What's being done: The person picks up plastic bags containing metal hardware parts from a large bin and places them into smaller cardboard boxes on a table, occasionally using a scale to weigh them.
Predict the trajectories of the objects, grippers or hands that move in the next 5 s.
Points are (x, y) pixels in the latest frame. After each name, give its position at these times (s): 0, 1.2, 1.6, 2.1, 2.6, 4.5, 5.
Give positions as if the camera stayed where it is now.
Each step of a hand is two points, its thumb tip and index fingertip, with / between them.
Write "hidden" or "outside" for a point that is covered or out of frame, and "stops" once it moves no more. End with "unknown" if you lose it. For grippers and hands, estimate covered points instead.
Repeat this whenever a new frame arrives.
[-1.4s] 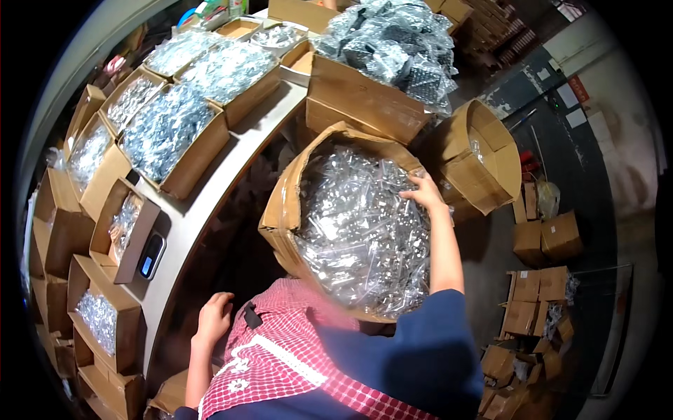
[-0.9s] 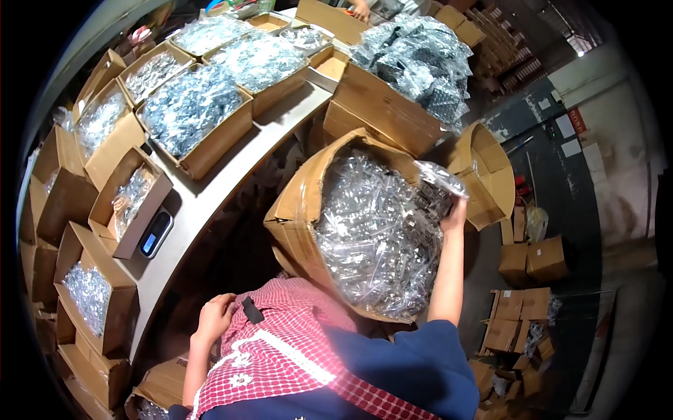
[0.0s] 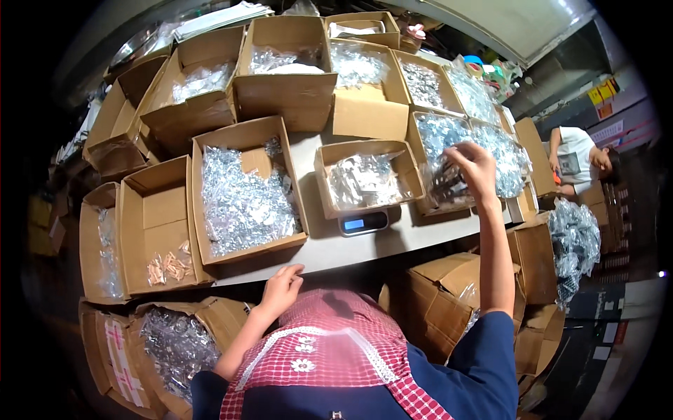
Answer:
small cardboard tray box: (368, 178) (368, 178) (369, 174) (486, 161) (543, 124) (362, 173) (360, 178)
clear bag of metal hinges: (447, 181) (371, 167) (371, 167) (371, 167) (371, 167) hidden hidden
left hand: (299, 279)/(302, 268) (328, 264)/(307, 247) (335, 205)/(330, 201) (438, 140)/(432, 140) (395, 103)/(375, 94) (327, 169)/(305, 163) (137, 115)/(135, 111)
right hand: (449, 152)/(452, 149) (426, 213)/(418, 216) (409, 191)/(405, 192) (517, 204)/(496, 191) (545, 133)/(551, 141) (404, 169)/(397, 172) (468, 171)/(469, 166)

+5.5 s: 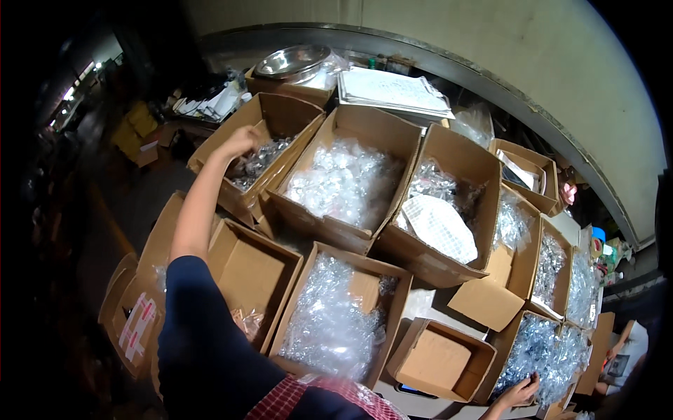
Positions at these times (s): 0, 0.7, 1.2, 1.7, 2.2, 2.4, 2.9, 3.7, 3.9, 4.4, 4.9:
small bag of dark metal parts: hidden (275, 116) (284, 137) (282, 130) (250, 111) (266, 108) hidden hidden hidden hidden (504, 319)
small bag of silver fittings: hidden hidden hidden hidden hidden hidden hidden (439, 185) (438, 171) (448, 158) hidden
left hand: (255, 149)/(260, 146) (271, 96)/(273, 97) (299, 120)/(298, 119) (277, 122)/(278, 123) (249, 99)/(254, 101) (248, 102)/(257, 100) (372, 152)/(358, 142) (432, 176)/(429, 171) (442, 160)/(442, 162) (443, 133)/(445, 144) (513, 318)/(515, 307)
right hand: (530, 381)/(535, 375) (528, 381)/(533, 374) (527, 384)/(533, 378) (526, 383)/(534, 378) (528, 380)/(534, 372) (528, 381)/(534, 374) (525, 382)/(533, 373) (522, 381)/(530, 372) (523, 380)/(529, 372) (531, 371)/(541, 361) (502, 230)/(513, 219)

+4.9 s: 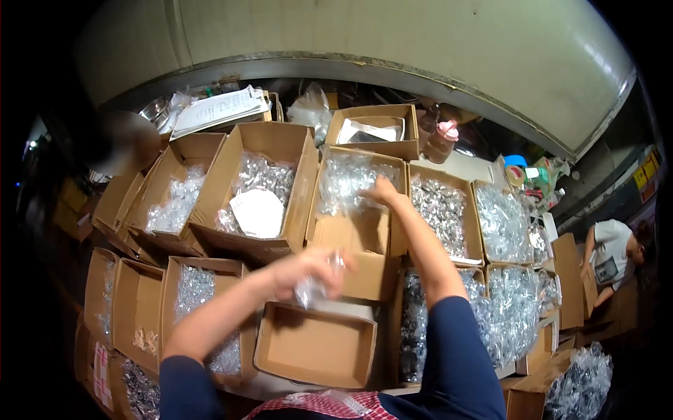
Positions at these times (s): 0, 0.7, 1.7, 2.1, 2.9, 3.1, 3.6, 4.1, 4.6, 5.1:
small bag of dark metal parts: (316, 281) (328, 316) (353, 329) (323, 331) (328, 353) (319, 351) (317, 357) stops
small clear bag of metal pieces: hidden (451, 229) (427, 249) hidden hidden hidden hidden hidden hidden hidden
small bag of bluish screws: hidden hidden hidden hidden (521, 297) (502, 311) (444, 319) (296, 328) stops
small bag of silver screws: hidden hidden hidden hidden hidden hidden hidden (229, 287) (148, 305) hidden
left hand: (333, 279)/(348, 266) (344, 313)/(341, 307) (381, 289)/(384, 300) (347, 306)/(352, 307) (335, 343)/(349, 331) (320, 346)/(328, 331) (294, 360)/(300, 346) (239, 279)/(239, 276) (147, 293)/(151, 292) (163, 328)/(156, 332)
right hand: (362, 194)/(377, 178) (448, 223)/(450, 218) (436, 240)/(429, 240) (522, 243)/(520, 248) (527, 284)/(523, 286) (510, 287)/(505, 291) (453, 325)/(455, 327) (370, 338)/(365, 333) (440, 353)/(445, 339) (434, 346)/(438, 333)

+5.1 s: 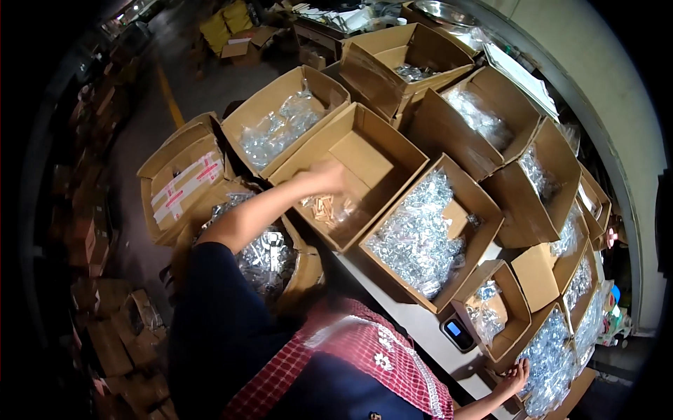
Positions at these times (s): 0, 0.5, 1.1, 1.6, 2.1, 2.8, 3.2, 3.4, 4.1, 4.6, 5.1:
small bag of wooden dowels: (334, 194) (289, 115) (267, 126) (403, 184) (505, 330) stops
left hand: (351, 195)/(334, 192) (282, 104)/(286, 104) (271, 111)/(273, 111) (430, 153)/(425, 172) (482, 301)/(487, 293) (280, 251)/(284, 214) (268, 230)/(272, 200) (286, 210)/(290, 176) (382, 389)/(398, 388) (379, 391)/(402, 392) (381, 383)/(413, 378)
right hand: (522, 365)/(527, 358) (523, 362)/(528, 357) (523, 362)/(527, 359) (520, 356)/(523, 353) outside outside outside outside outside outside outside

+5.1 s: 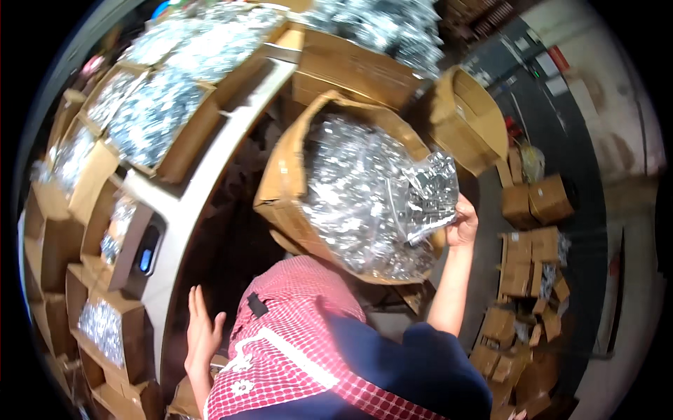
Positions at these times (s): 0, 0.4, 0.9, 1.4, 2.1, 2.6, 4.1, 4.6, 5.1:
clear bag of metal brackets: (426, 196) (164, 190) (113, 231) (113, 231) (113, 231) (113, 231) (138, 227) (112, 238) (95, 239)
left hand: (220, 315)/(197, 286) (178, 333)/(148, 320) (163, 347)/(154, 339) (163, 319)/(152, 306) (115, 284)/(128, 281) (111, 286)/(120, 285) (123, 240)/(108, 208) (84, 239)/(79, 229) (69, 250)/(73, 236)
right hand: (461, 203)/(445, 185) (169, 148)/(158, 156) (184, 161)/(177, 158) (173, 176)/(176, 175) (136, 164)/(158, 181) (128, 180)/(144, 177) (148, 172)/(143, 170) (135, 181)/(133, 182) (98, 196)/(101, 190)

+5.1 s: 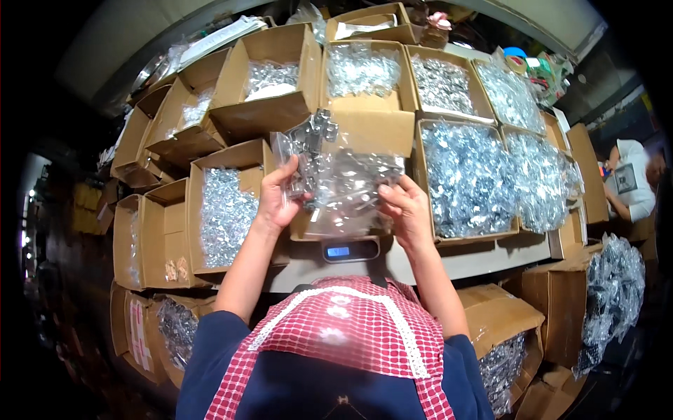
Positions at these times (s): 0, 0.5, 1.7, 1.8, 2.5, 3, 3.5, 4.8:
small cardboard tray box: (347, 205) (347, 205) (347, 205) (347, 205) (347, 200) (404, 193) (589, 134) (592, 105)
clear bag of metal brackets: (307, 152) (311, 155) (350, 202) (350, 202) (350, 202) (350, 202) (350, 202) hidden
left hand: (293, 160)/(309, 153) (295, 158)/(301, 151) (260, 181)/(256, 167) (266, 184)/(263, 171) (299, 216)/(281, 191) (315, 164)/(318, 128) (354, 115)/(339, 104) (314, 159)/(305, 145)
right hand: (384, 187)/(386, 177) (371, 203)/(386, 173) (450, 213)/(450, 201) (449, 216)/(449, 202) (404, 205)/(406, 201) (471, 220)/(444, 205) (600, 151)/(603, 156) (605, 121)/(614, 121)

